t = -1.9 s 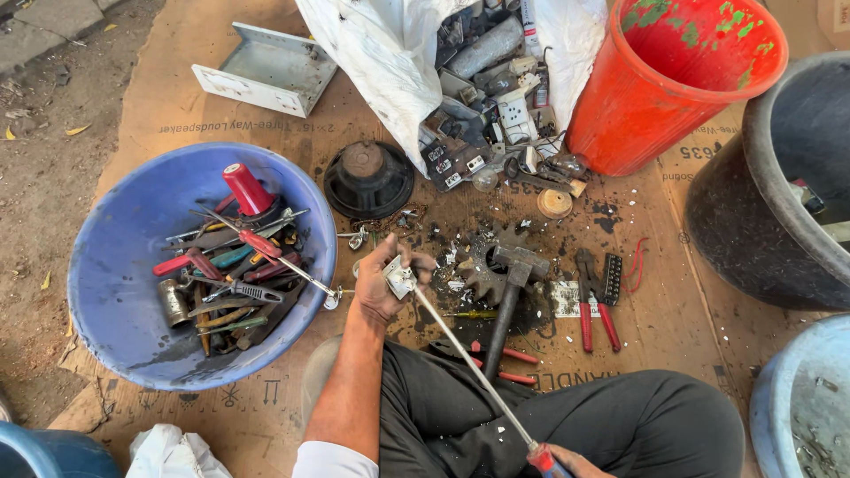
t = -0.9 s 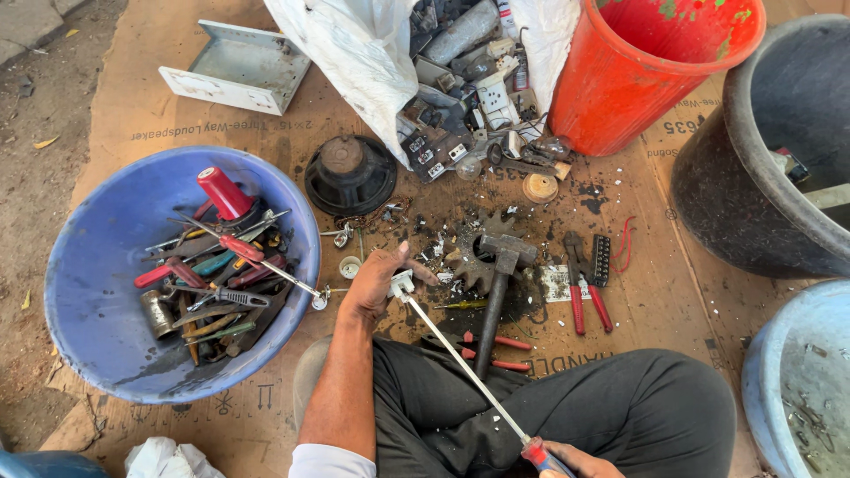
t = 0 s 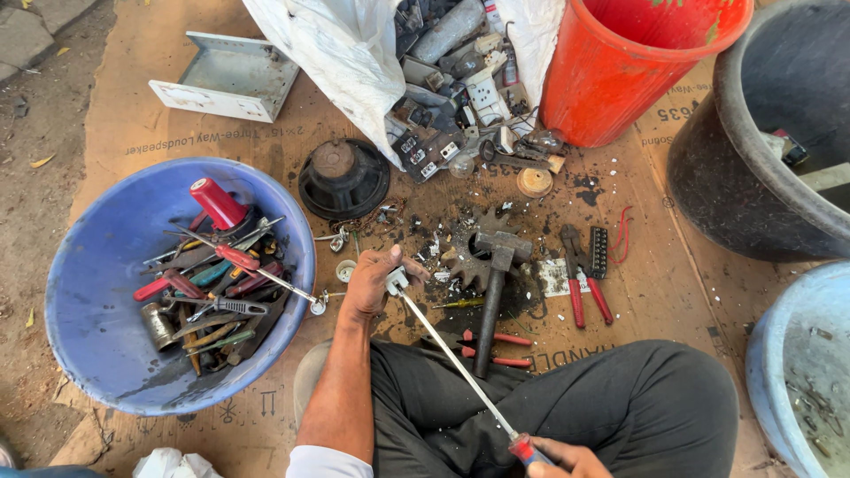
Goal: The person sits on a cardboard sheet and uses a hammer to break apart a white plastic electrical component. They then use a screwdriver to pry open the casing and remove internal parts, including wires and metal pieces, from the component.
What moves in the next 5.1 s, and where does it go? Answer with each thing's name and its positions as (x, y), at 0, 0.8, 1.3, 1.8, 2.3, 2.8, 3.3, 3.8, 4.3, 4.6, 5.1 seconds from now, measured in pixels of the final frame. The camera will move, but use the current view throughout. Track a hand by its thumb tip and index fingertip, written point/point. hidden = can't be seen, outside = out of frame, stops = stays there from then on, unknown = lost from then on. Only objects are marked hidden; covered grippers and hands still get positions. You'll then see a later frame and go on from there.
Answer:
long screwdriver with red and blue handle: (478, 390) (480, 372) (490, 355) (492, 337) (497, 328) (499, 330) (505, 337) (503, 342) (506, 339) (499, 354) (493, 359)
left hand: (397, 247)/(416, 271) (387, 238)/(413, 271) (366, 232)/(409, 261) (358, 231)/(407, 255) (358, 233)/(405, 254) (355, 232)/(405, 253) (359, 234)/(408, 257) (357, 232)/(407, 255) (363, 234)/(410, 257) (368, 233)/(414, 258) (375, 233)/(418, 264)
right hand: (532, 468)/(521, 447) (533, 443)/(546, 402) (538, 418)/(559, 392) (549, 385)/(570, 352) (549, 373)/(569, 334) (542, 370)/(560, 331) (519, 354)/(527, 332) (502, 347)/(514, 339) (500, 342)/(510, 334) (489, 358)/(502, 337) (487, 367)/(506, 363)

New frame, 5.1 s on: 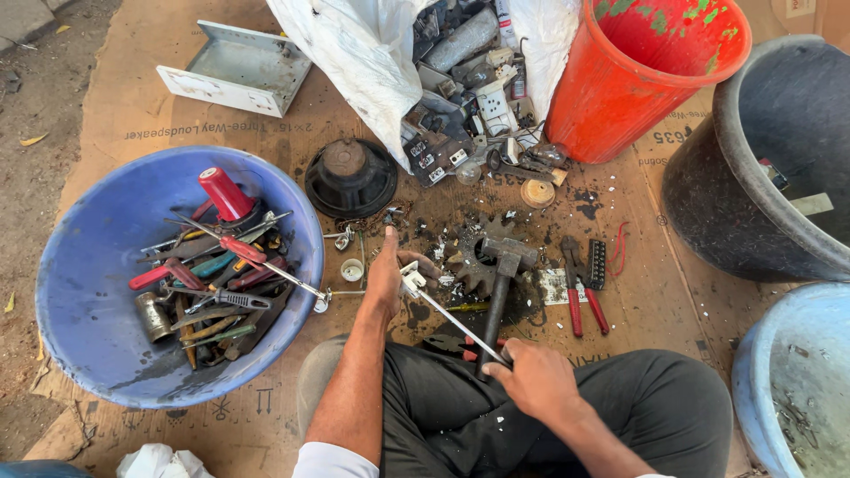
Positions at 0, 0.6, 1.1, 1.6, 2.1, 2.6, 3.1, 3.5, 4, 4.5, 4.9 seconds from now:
long screwdriver with red and blue handle: (499, 358) (491, 381) (501, 371) (468, 384) stops
white plastic switch casing: (412, 278) (417, 287) (398, 272) (412, 281) (417, 286) (422, 284) (417, 282) (418, 287) (409, 290) (507, 288) (545, 342)
small white switch insert: hidden hidden hidden hidden hidden (454, 271) (466, 274) (483, 304) (507, 317) (530, 331) (564, 388)
left hand: (386, 229)/(426, 263) (397, 230)/(419, 259) (371, 237)/(398, 252) (382, 250)/(419, 259) (402, 247)/(427, 256) (414, 254)/(428, 261) (404, 253)/(424, 258) (402, 247)/(418, 261) (394, 255)/(426, 266) (373, 252)/(446, 248) (371, 258)/(445, 246)
right hand: (492, 367)/(509, 363) (468, 369)/(469, 366) (475, 352)/(480, 349) (415, 293)/(423, 275) (426, 282)/(432, 268) (470, 270)/(455, 277) (484, 279)/(470, 275) (486, 296)/(475, 287) (426, 307)/(424, 296) (532, 303)/(530, 300) (557, 360)/(553, 341)

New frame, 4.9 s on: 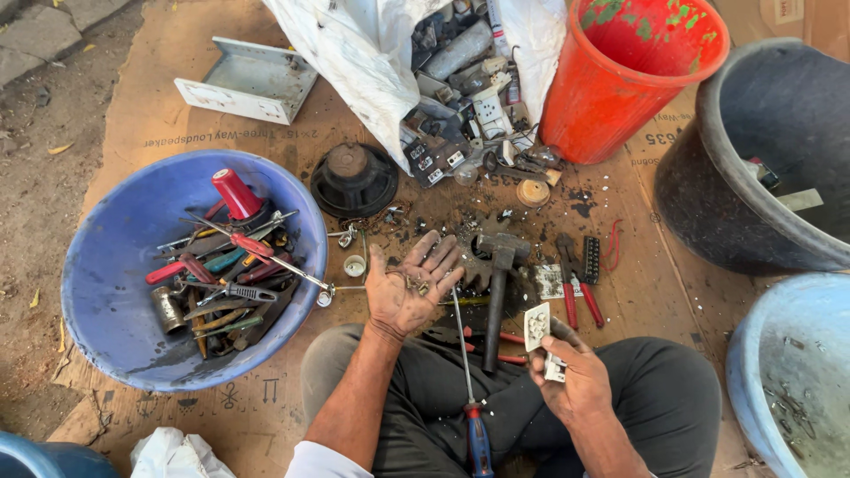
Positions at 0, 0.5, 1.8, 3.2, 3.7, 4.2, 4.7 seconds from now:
white plastic switch casing: (537, 325) (503, 325) (473, 259) hidden hidden hidden hidden
small white switch insert: (555, 368) (519, 357) (483, 268) hidden hidden hidden hidden
bunch of small metal contacts: (417, 284) (443, 315) (451, 321) hidden hidden hidden hidden
left hand: (370, 246)/(440, 234) (400, 276)/(458, 263) (419, 279)/(473, 277) (447, 271)/(465, 280) (395, 247)/(402, 250) (434, 258)/(419, 240) (430, 254)/(424, 254)
right hand: (548, 341)/(545, 324) (520, 330)/(505, 319) (470, 265)/(464, 243) (529, 313)/(526, 331) (795, 363)/(791, 358) (561, 235)/(565, 220) (516, 170)/(517, 168)

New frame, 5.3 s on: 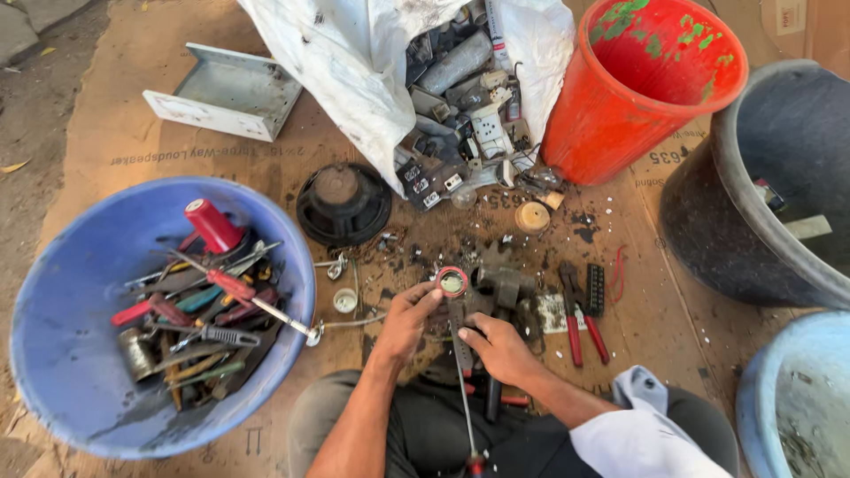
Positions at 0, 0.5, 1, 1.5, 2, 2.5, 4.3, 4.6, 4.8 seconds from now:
long screwdriver with red and blue handle: (469, 421) (469, 421) (469, 421) (462, 408) (578, 277) (571, 314) (548, 340) (509, 446) (500, 436)
round red-rimmed bulb holder: (452, 281) (420, 294) (373, 296) (327, 298) stops
black terminal block with red wires: (595, 289) (595, 289) (595, 289) (595, 289) hidden hidden (418, 308) (417, 303) (413, 303)
left hand: (438, 291)/(450, 284) (419, 295)/(418, 283) (355, 302)/(331, 289) (396, 294)/(384, 295) (404, 290)/(393, 292) (409, 292)/(399, 294) (390, 275)/(430, 286) (391, 277)/(426, 294) (395, 278)/(428, 298)
right hand: (462, 329)/(461, 323) (466, 358)/(464, 334) (501, 343)/(503, 329) (466, 417)/(473, 410) (578, 288)/(583, 278) (585, 280)/(599, 278) (563, 390)/(556, 373) outside outside

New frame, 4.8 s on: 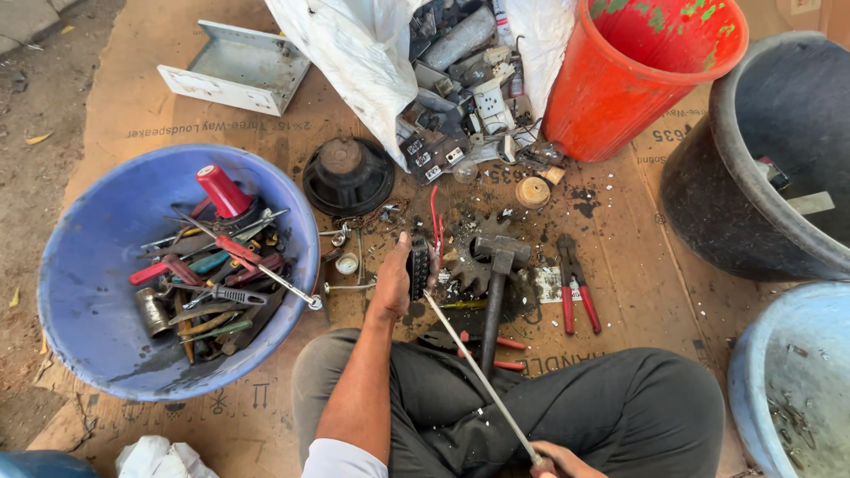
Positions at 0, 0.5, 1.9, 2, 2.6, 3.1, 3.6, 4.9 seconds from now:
long screwdriver with red and blue handle: (499, 405) (492, 384) (521, 351) (519, 346) (519, 348) (517, 362) (513, 372) (495, 381)
black terminal block with red wires: (418, 267) (421, 271) (430, 263) (428, 261) (431, 262) (432, 265) stops
left hand: (400, 232)/(431, 254) (406, 237)/(432, 259) (419, 237)/(431, 268) (418, 236)/(430, 267) (420, 236)/(434, 270) (424, 240)/(438, 270) stops
right hand: (534, 457)/(523, 438) (530, 448)/(521, 427) (566, 422)/(589, 386) (563, 413)/(586, 363) (526, 363)/(538, 364) (516, 371)/(520, 374) (507, 381)/(519, 385) (498, 390)/(492, 391)

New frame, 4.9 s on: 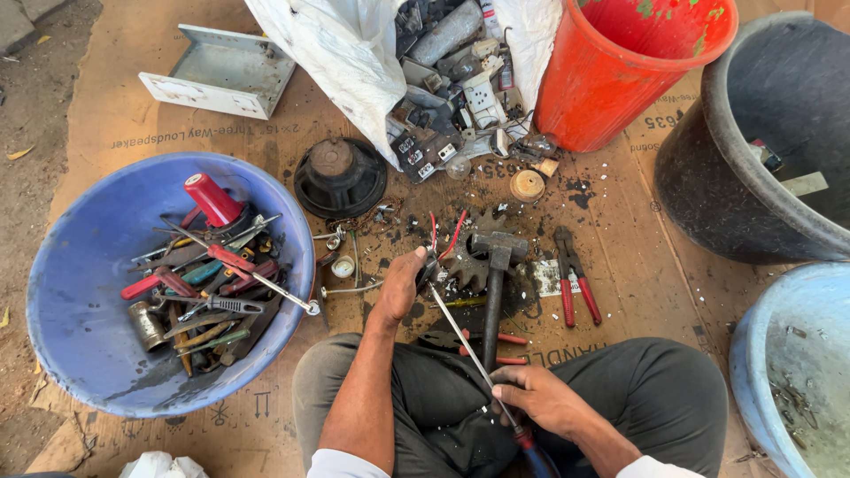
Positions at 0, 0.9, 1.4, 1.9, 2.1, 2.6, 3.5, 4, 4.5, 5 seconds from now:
long screwdriver with red and blue handle: (491, 385) (501, 388) (506, 386) (510, 388) (506, 391) (506, 393) (508, 398) (509, 401) (510, 401) (500, 389)
black terminal block with red wires: (426, 272) (421, 273) (435, 279) (434, 279) (433, 279) (435, 281) (439, 284) (440, 286) (441, 286) (433, 273)
left hand: (419, 248)/(433, 276) (411, 248)/(433, 278) (430, 258)/(438, 273) (427, 258)/(441, 273) (428, 256)/(441, 275) (430, 258)/(445, 281) (434, 259)/(447, 285) (436, 260)/(447, 288) (438, 261)/(451, 280) (424, 247)/(440, 273)
right hand: (495, 393)/(489, 394) (499, 381)/(483, 386) (494, 387)/(495, 383) (503, 390)/(506, 405) (498, 402)/(513, 395) (493, 404)/(506, 388) (491, 396)/(500, 386) (492, 398)/(490, 386) (492, 389)/(491, 396) (500, 396)/(494, 376)

